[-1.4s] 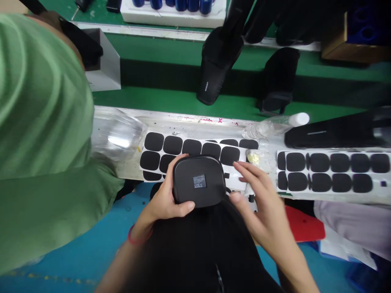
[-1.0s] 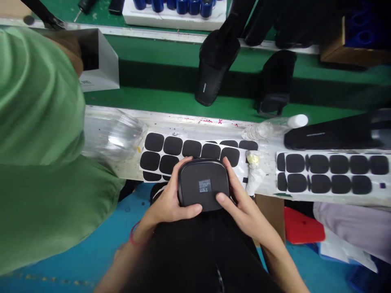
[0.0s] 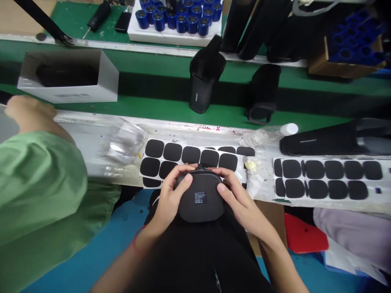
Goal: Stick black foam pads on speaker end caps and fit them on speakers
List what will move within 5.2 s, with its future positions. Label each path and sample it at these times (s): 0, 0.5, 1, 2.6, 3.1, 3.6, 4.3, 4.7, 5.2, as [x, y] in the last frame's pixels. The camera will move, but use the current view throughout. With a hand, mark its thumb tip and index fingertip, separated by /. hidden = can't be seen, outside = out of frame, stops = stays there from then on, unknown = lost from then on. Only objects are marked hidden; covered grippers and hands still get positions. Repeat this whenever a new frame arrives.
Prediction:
black speaker with handle: [200, 194] [206, 197] [217, 195] [215, 181] hidden hidden [194, 166] stops
black foam pad with square hole: [200, 199] [213, 213] hidden hidden hidden hidden hidden hidden hidden
white cleaning cloth: [253, 182] [253, 182] [253, 182] [253, 182] [253, 182] [253, 182] [256, 175] [257, 179] [223, 164]
left hand: [193, 175]/[197, 173] [77, 54]/[120, 74] [207, 166]/[206, 154] [211, 201]/[188, 144] unknown
right hand: [217, 184]/[210, 172] [231, 167]/[200, 172] [227, 197]/[235, 163] [249, 207]/[217, 149] unknown

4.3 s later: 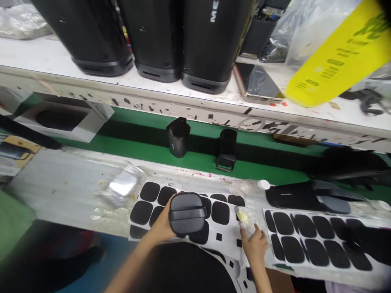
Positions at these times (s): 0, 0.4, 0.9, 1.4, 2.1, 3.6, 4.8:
black speaker with handle: [188, 214] [188, 214] [187, 213] [187, 213] [187, 213] [191, 219] [197, 224]
white cleaning cloth: [249, 230] [250, 234] [215, 214] [215, 214] [215, 214] [218, 227] [202, 201]
clear plastic bottle with white cap: [252, 187] [252, 187] [252, 187] [244, 200] [257, 223] [266, 193] [266, 193]
left hand: [186, 229]/[181, 195] [172, 230]/[171, 207] [183, 245]/[184, 232] [173, 239]/[171, 225] [169, 237]/[166, 217] [190, 245]/[180, 196] [195, 249]/[192, 200]
right hand: [243, 228]/[254, 226] [247, 237]/[249, 240] [234, 208]/[250, 205] [237, 203]/[240, 188] [251, 222]/[247, 205] [222, 210]/[223, 214] [203, 217]/[202, 221]

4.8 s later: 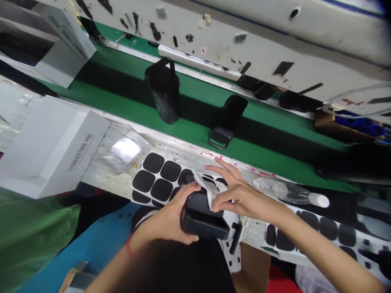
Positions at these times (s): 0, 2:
black speaker with handle: [200, 212] [198, 200]
white cleaning cloth: [211, 192] [196, 227]
right hand: [209, 211]/[208, 215] [201, 233]/[184, 232]

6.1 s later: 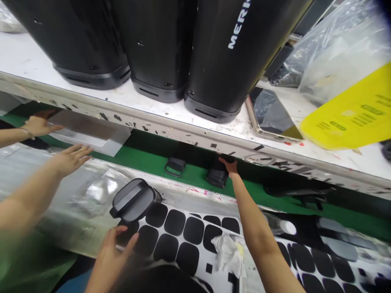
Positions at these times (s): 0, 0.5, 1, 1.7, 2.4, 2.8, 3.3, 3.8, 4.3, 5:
black speaker with handle: [136, 201] [153, 231] [185, 285] outside [178, 273] [166, 286] [166, 289] stops
white cleaning cloth: [228, 253] [228, 253] [228, 253] [228, 253] [228, 253] [237, 248] [240, 240] [237, 243] [237, 243] [242, 240]

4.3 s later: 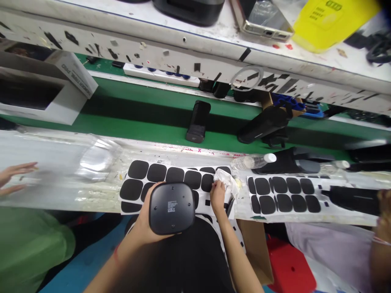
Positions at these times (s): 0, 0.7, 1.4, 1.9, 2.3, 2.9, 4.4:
black speaker with handle: [172, 208] [171, 208] [174, 206] [175, 208] [172, 205] [169, 201] [155, 184]
black foam pad with square hole: [207, 182] [207, 182] [207, 183] [208, 190] [207, 188] [207, 173] [207, 173]
white cleaning cloth: [226, 181] [232, 179] [227, 173] stops
left hand: [179, 230]/[161, 181] [178, 229]/[161, 183] [180, 231]/[162, 182] [178, 230]/[163, 183] [179, 227]/[161, 182] [175, 219]/[154, 181] [167, 196]/[137, 173]
right hand: [210, 181]/[213, 180] [218, 174]/[220, 173] [208, 180]/[212, 178] [214, 192]/[215, 193] [212, 188]/[212, 190] [230, 193]/[234, 191] [233, 200]/[229, 195]

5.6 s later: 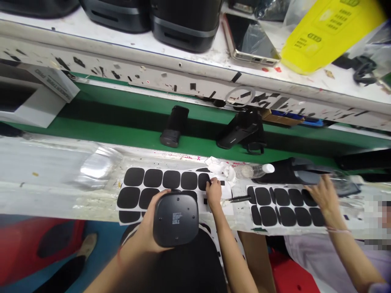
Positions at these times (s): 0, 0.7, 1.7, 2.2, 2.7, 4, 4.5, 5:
black speaker with handle: [176, 219] [168, 215] [176, 222] [174, 214] [177, 221] [180, 219] [176, 217] [174, 217]
black foam pad with square hole: [204, 181] [209, 184] [205, 174] [183, 217] [189, 229] [188, 222] stops
left hand: [177, 241]/[165, 191] [175, 238]/[155, 191] [177, 247]/[166, 195] [187, 241]/[175, 196] [182, 249]/[172, 195] [184, 247]/[173, 192] [162, 252]/[172, 192] [151, 244]/[170, 192]
right hand: [205, 180]/[207, 177] [213, 179]/[213, 180] [211, 162]/[213, 167] [185, 207]/[197, 209] [191, 214]/[201, 215] [190, 211]/[201, 213] stops

